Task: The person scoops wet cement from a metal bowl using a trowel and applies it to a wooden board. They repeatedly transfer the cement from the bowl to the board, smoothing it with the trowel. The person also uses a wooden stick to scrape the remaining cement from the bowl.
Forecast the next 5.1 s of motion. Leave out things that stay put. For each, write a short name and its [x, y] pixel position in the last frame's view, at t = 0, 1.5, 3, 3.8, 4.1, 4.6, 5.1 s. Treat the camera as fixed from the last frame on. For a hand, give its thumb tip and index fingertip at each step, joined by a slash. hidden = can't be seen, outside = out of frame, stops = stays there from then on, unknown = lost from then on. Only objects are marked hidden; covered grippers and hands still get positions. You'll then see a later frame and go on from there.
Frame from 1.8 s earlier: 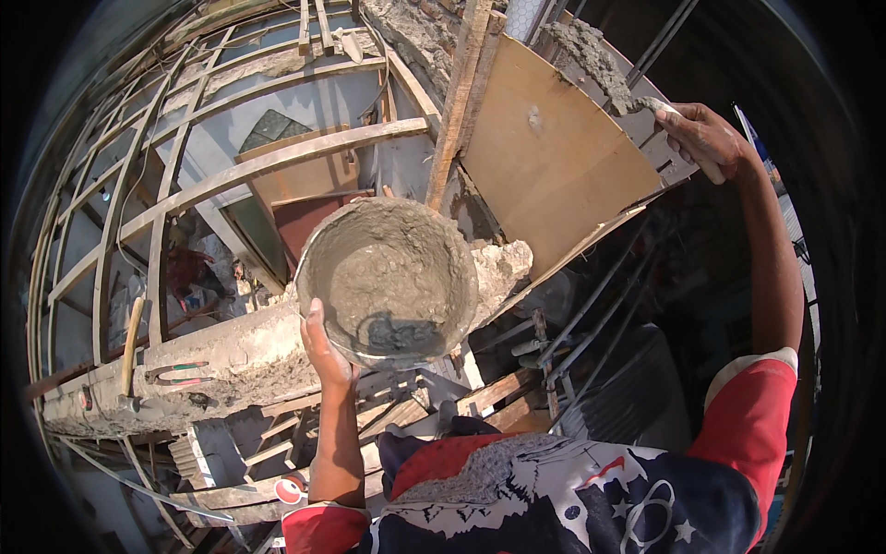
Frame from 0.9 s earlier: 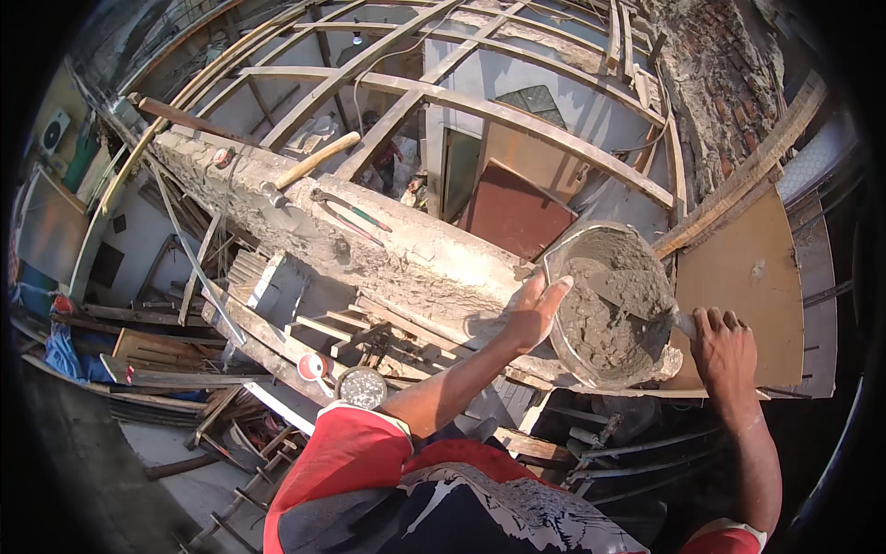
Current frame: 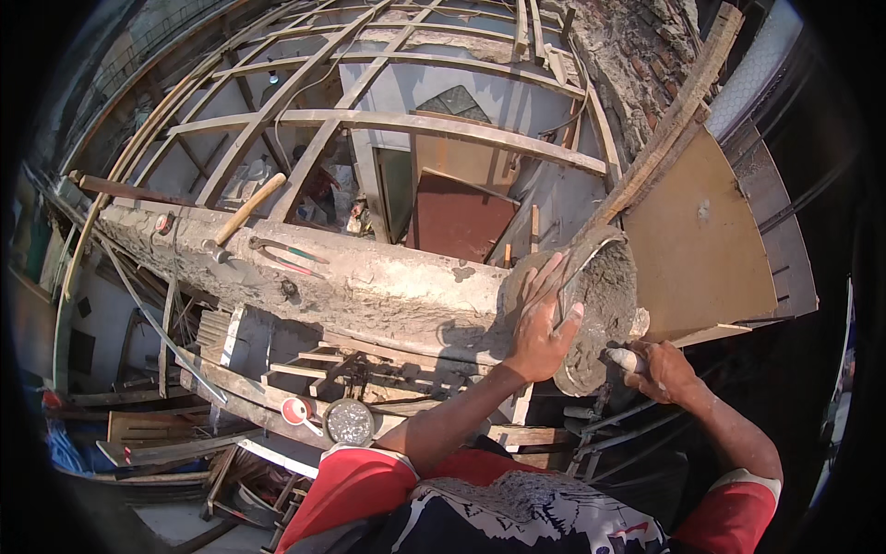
pointed cement trowel with pale handle: [606, 352] [775, 197] [611, 371] [609, 389] [599, 386] [635, 342] [639, 281]
cement-crusted bucket with wire handle: [570, 307] [538, 284] [474, 267] [517, 277] [521, 281] [532, 280] [572, 295]
left hand: [580, 309]/[567, 263] [469, 274]/[475, 264] [431, 254]/[434, 251] [462, 264]/[459, 264] [456, 261]/[457, 266] [465, 255]/[466, 264] [513, 281]/[506, 268]
right hand: [632, 377]/[637, 352] [787, 210]/[785, 235] [626, 418]/[609, 390] [637, 424]/[631, 420] [631, 424]/[623, 420] [662, 396]/[642, 385] [667, 302]/[664, 275]

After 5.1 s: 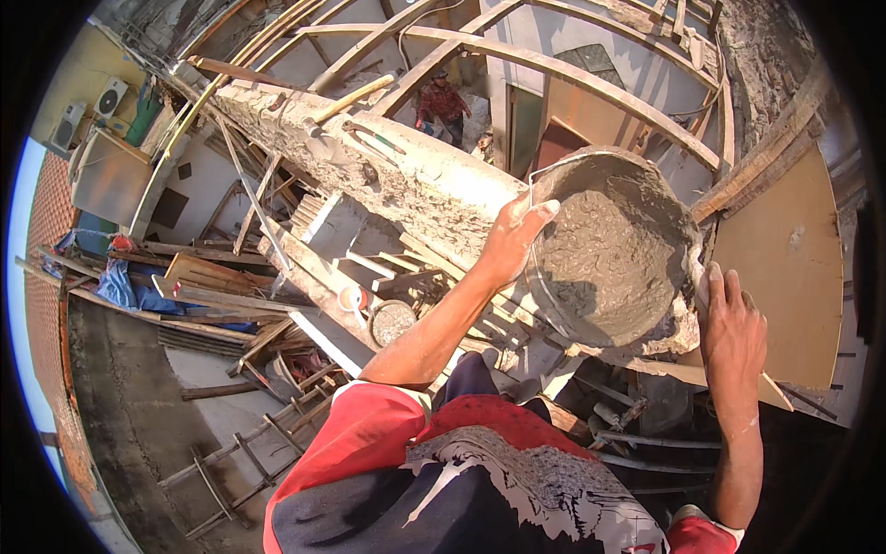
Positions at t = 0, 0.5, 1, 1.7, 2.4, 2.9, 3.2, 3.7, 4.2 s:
pointed cement trowel with pale handle: [691, 266] [692, 286] [612, 330] [685, 298] hidden [704, 333] [661, 328] [624, 347] [608, 358]
cement-crusted bucket with wire handle: [612, 249] [627, 275] [619, 274] [613, 264] [619, 254] [646, 286] [639, 289] [635, 278] [638, 280]
left hand: [550, 206]/[554, 197] [594, 255]/[599, 226] [594, 269]/[591, 266] [557, 223]/[569, 210] [559, 204]/[567, 200] [612, 255]/[611, 235] [629, 298]/[625, 239] [622, 287]/[618, 229] [626, 295]/[628, 234]
right hand: [715, 307]/[720, 271] [725, 333]/[728, 319] [624, 370]/[641, 353] [696, 378]/[697, 377] unknown

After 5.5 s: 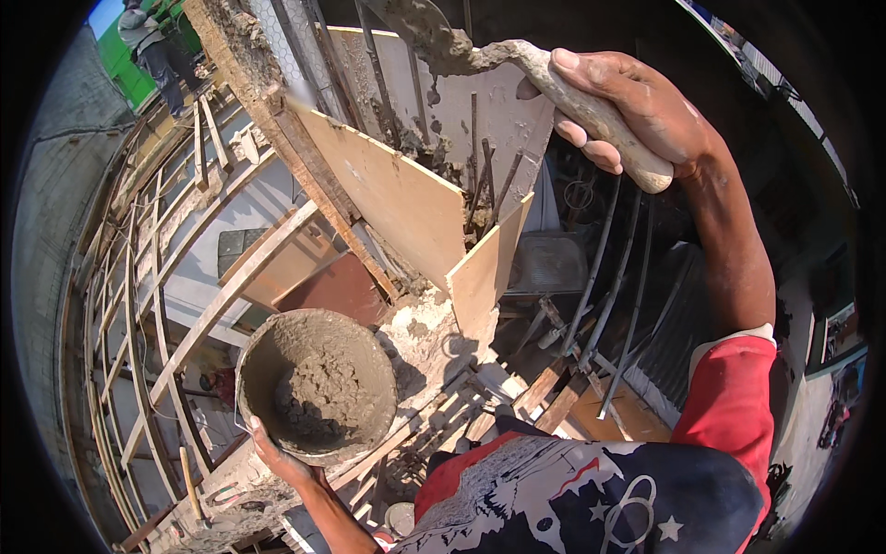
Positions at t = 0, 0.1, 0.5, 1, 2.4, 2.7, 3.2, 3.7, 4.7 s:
pointed cement trowel with pale handle: [485, 58] [539, 59] [638, 253] [495, 390] [362, 366] [360, 345] [394, 414] [334, 404] [338, 373]
cement-crusted bucket with wire handle: [317, 386] [313, 390] [311, 395] [285, 410] [330, 392] [316, 411] [307, 420] [307, 399] [310, 404]
left hand: [250, 425]/[259, 410] [249, 428]/[258, 415] [251, 432]/[258, 418] [233, 434]/[241, 419] [306, 418]/[276, 395] [301, 424]/[276, 398] [301, 436]/[294, 413] [269, 434]/[279, 420] [286, 433]/[277, 412]
right hand: [564, 63]/[545, 114] [628, 74]/[584, 121] [684, 303]/[654, 287] [546, 418]/[529, 401] [423, 374]/[402, 364] [398, 335]/[378, 325] [420, 431]/[427, 401] [376, 428]/[401, 423] [389, 365]/[368, 334]

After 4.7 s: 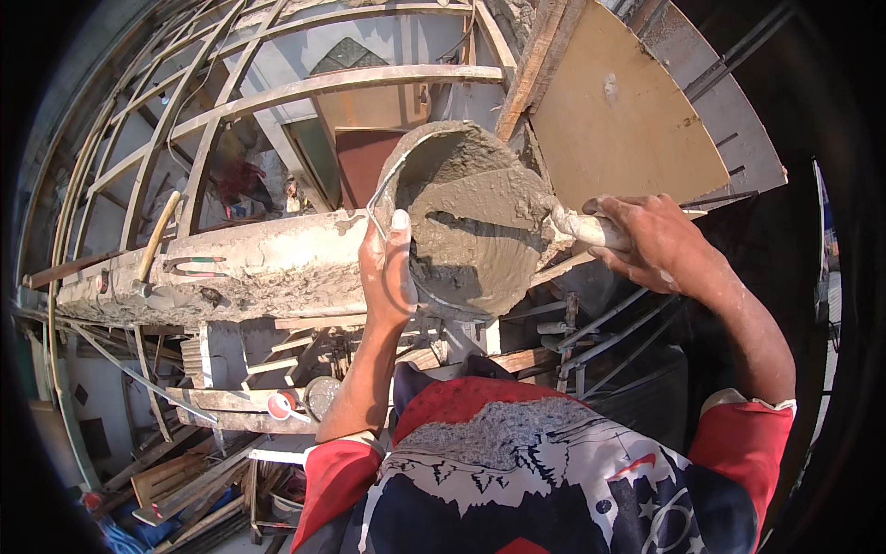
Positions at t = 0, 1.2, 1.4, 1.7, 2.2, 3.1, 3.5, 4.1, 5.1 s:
pointed cement trowel with pale handle: [533, 212] [485, 302] [488, 267] [605, 100] [702, 16] [542, 206] [514, 294] [559, 203] [513, 227]
cement-crusted bucket with wire handle: [460, 222] [464, 240] [446, 224] [437, 225] [436, 224] [477, 250] [481, 260] [442, 228] [463, 235]
left hand: [407, 234]/[397, 207] [420, 257]/[404, 228] [380, 250]/[378, 230] [349, 243]/[366, 223] [354, 245]/[359, 227] [471, 266]/[448, 226] [487, 296]/[466, 236] [355, 244]/[369, 231] [416, 251]/[407, 221]
right hand: [606, 236]/[598, 201] [519, 330]/[525, 331] [545, 309]/[555, 317] [672, 139]/[659, 165] [733, 41]/[708, 49] [589, 240]/[582, 218] [542, 316]/[552, 307] [635, 234]/[601, 266] [572, 291]/[569, 244]

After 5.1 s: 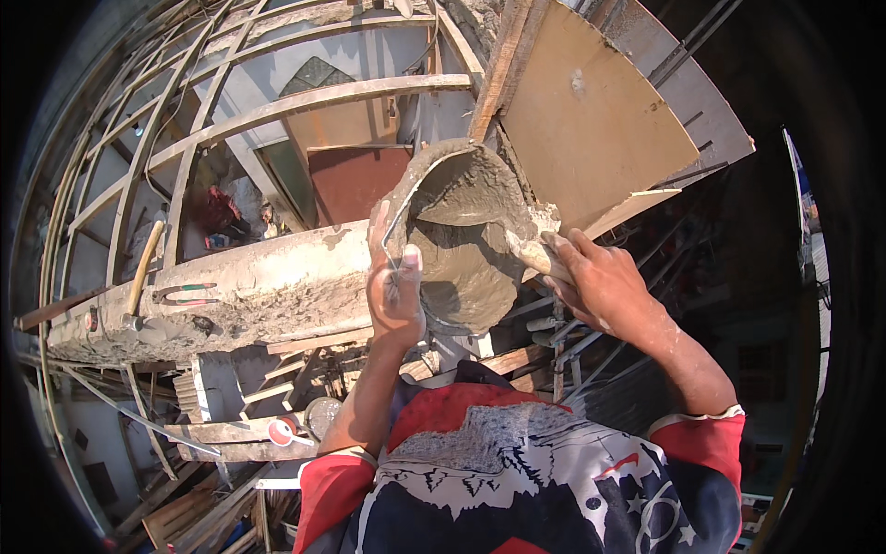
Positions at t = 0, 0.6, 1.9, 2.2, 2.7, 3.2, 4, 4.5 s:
pointed cement trowel with pale handle: [501, 224] [506, 263] [655, 141] [584, 254] [526, 263] [541, 186] [433, 217] [433, 222]
cement-crusted bucket with wire handle: [454, 235] [463, 250] [420, 218] [419, 212] [417, 228] [416, 278] [114, 289] [149, 276]
left hand: [411, 254]/[398, 227] [469, 284]/[445, 232] [333, 241]/[335, 223] [344, 227]/[342, 214] [352, 253]/[338, 248] [381, 333]/[368, 331] [114, 332]/[121, 327] [127, 307]/[141, 312]
right hand: [564, 280]/[556, 235] [550, 318]/[544, 284] [647, 240]/[680, 186] [597, 312]/[612, 267] [565, 319]/[566, 282] [544, 258]/[549, 232] [434, 286]/[443, 264] [442, 292]/[451, 271]

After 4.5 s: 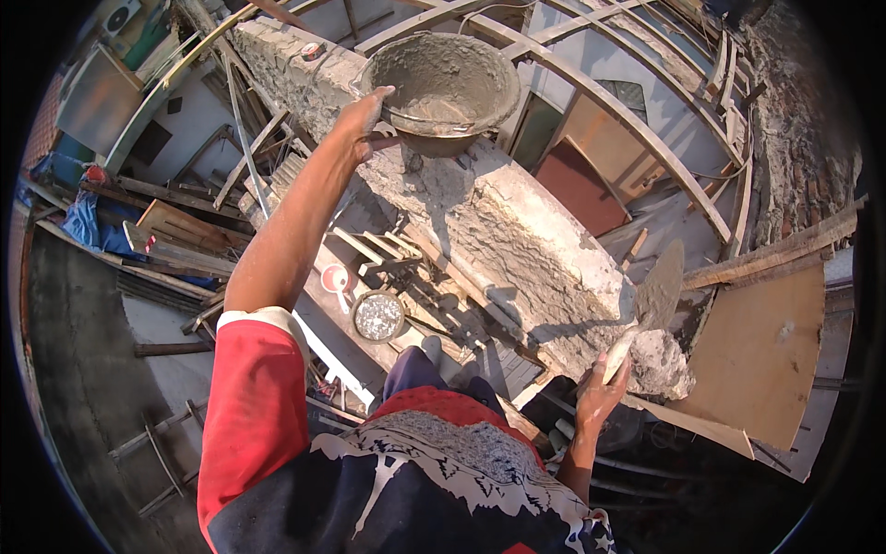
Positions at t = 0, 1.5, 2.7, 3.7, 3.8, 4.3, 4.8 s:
pointed cement trowel with pale handle: [648, 312] [517, 383] [640, 445] [700, 325] [717, 324] [728, 334] [703, 354]
bucket full of wet cement: [378, 317] [380, 319] [699, 365] [680, 304] [674, 296] [677, 303] [678, 306]
left hand: [396, 85]/[392, 100] [381, 320]/[387, 325] [772, 281]/[763, 288] [641, 278]/[643, 276] [637, 274]/[639, 271] [632, 281]/[635, 277] [634, 284]/[634, 284]
right hand: [604, 357]/[618, 350] [507, 404]/[521, 399] [591, 471]/[611, 467] [717, 322]/[720, 334] [740, 327]/[743, 341] [758, 356]/[762, 362] [705, 371]/[717, 367]

